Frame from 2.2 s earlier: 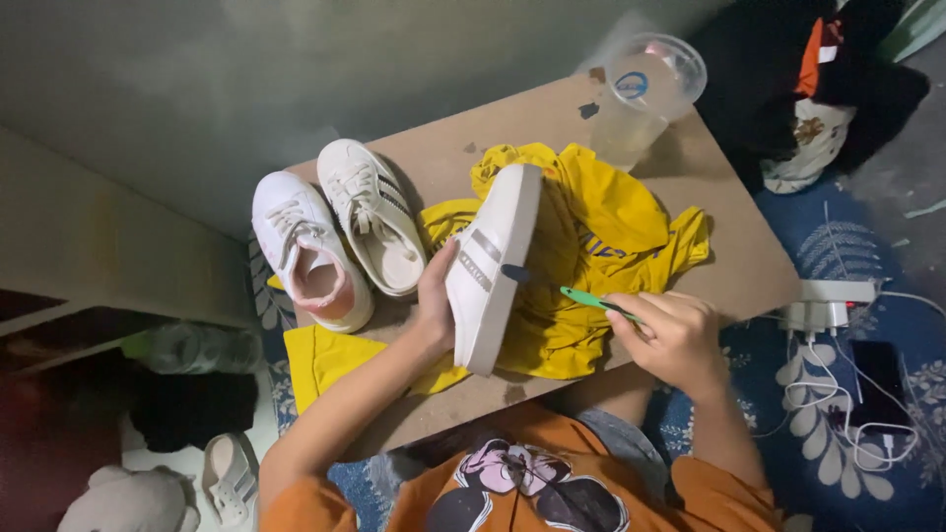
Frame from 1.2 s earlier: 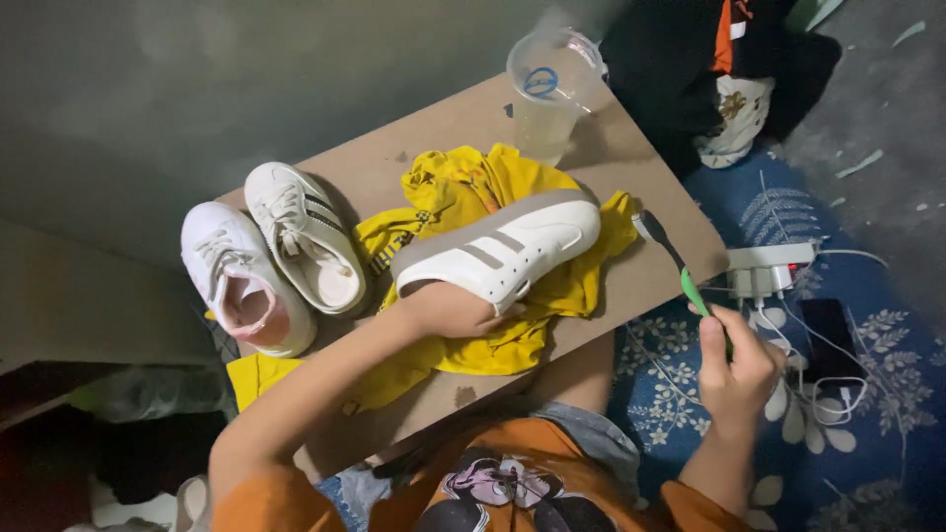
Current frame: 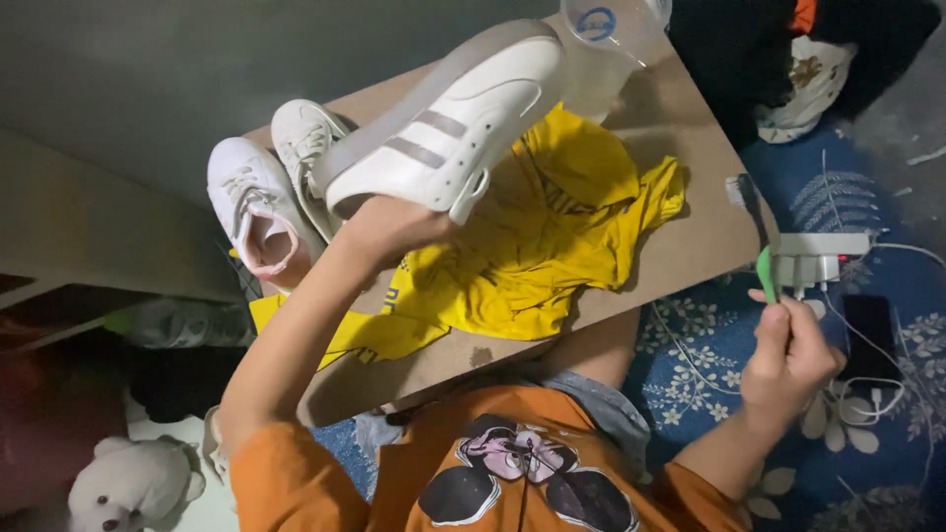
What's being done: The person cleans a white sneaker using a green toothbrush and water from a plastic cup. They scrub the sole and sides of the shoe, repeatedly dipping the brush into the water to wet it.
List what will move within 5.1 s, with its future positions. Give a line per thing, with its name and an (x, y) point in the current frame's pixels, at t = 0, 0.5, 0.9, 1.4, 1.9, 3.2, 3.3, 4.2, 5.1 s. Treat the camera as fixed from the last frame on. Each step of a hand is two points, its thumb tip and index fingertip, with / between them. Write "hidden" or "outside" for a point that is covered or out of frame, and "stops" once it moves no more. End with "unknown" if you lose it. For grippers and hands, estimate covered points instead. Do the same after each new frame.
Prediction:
white sneaker with gray stripes: (448, 126) (440, 119) (416, 92) (414, 230) (415, 234) (439, 224) (439, 224) (434, 221) (425, 188)
green toothbrush: (766, 266) (736, 254) (753, 288) (593, 285) (511, 292) (528, 255) (526, 270) (517, 316) (523, 245)
left hand: (456, 198)/(471, 149) (455, 183)/(461, 179) (387, 81)/(397, 66) (358, 205)/(385, 206) (350, 207)/(386, 212) (381, 222)/(418, 215) (381, 223)/(418, 215) (380, 222)/(416, 214) (369, 190)/(406, 177)
right hand: (772, 306)/(761, 288) (745, 295)/(728, 278) (762, 319)/(733, 309) (619, 314)/(607, 300) (545, 306)/(531, 301) (563, 267)/(556, 262) (562, 276)/(554, 270) (559, 288)/(552, 288) (567, 251)/(556, 247)

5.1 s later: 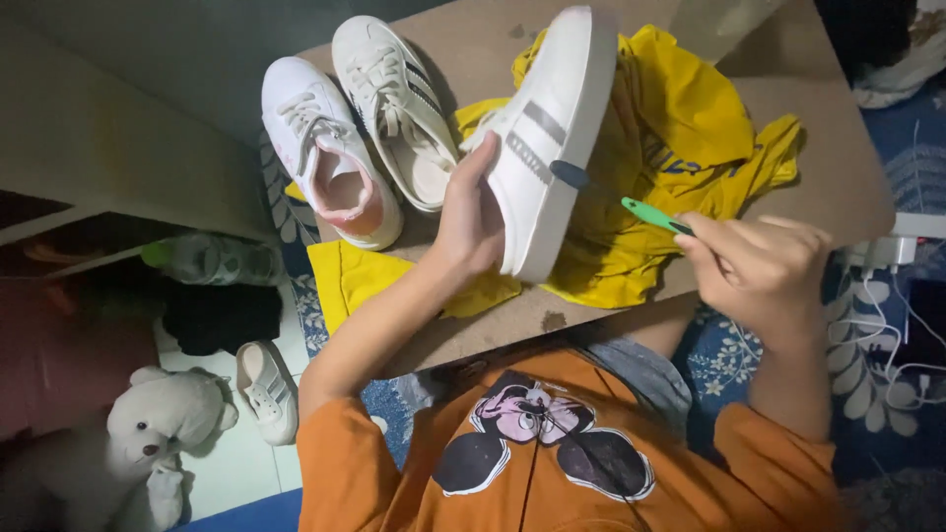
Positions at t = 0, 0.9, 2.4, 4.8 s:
white sneaker with gray stripes: (547, 145) (554, 157) (566, 164) (536, 96)
green toothbrush: (647, 214) (645, 225) (676, 225) outside
left hand: (492, 142)/(522, 132) (503, 152)/(523, 152) (512, 164)/(538, 163) (513, 199)/(512, 154)
right hand: (701, 223)/(690, 219) (699, 239)/(692, 232) (705, 256)/(706, 254) outside

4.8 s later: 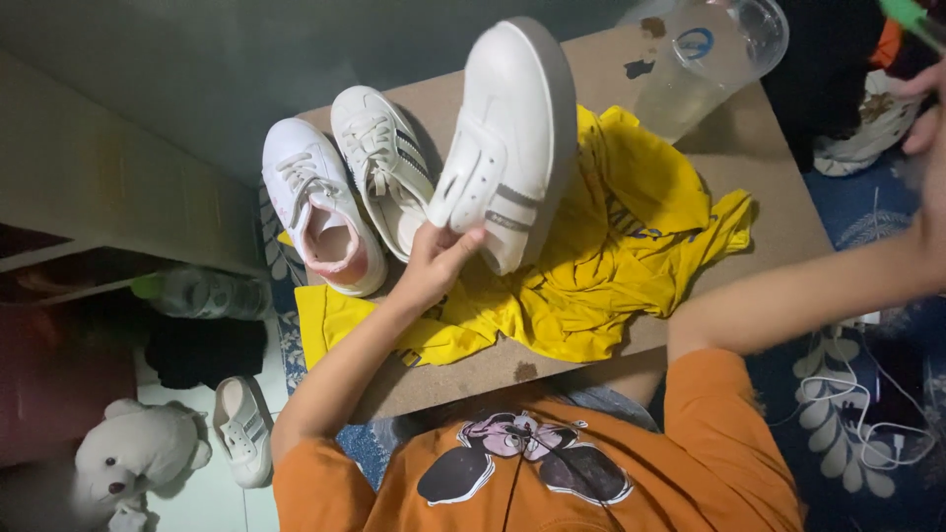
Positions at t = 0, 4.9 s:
white sneaker with gray stripes: (507, 145) (502, 242)
green toothbrush: (905, 15) (857, 70)
left hand: (484, 238)/(485, 195) (458, 221)/(469, 231)
right hand: outside/(911, 87) (918, 156)/(913, 108)

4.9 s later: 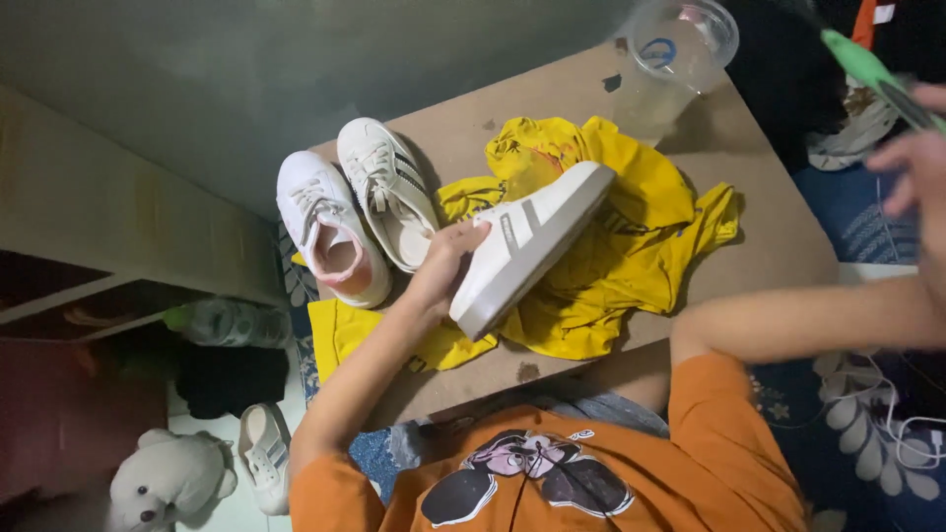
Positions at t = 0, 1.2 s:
white sneaker with gray stripes: (526, 245) (526, 276)
green toothbrush: (860, 64) (696, 88)
left hand: (483, 227)/(493, 236) (479, 266)/(495, 269)
right hand: (926, 138)/(917, 95) (725, 51)/(724, 60)

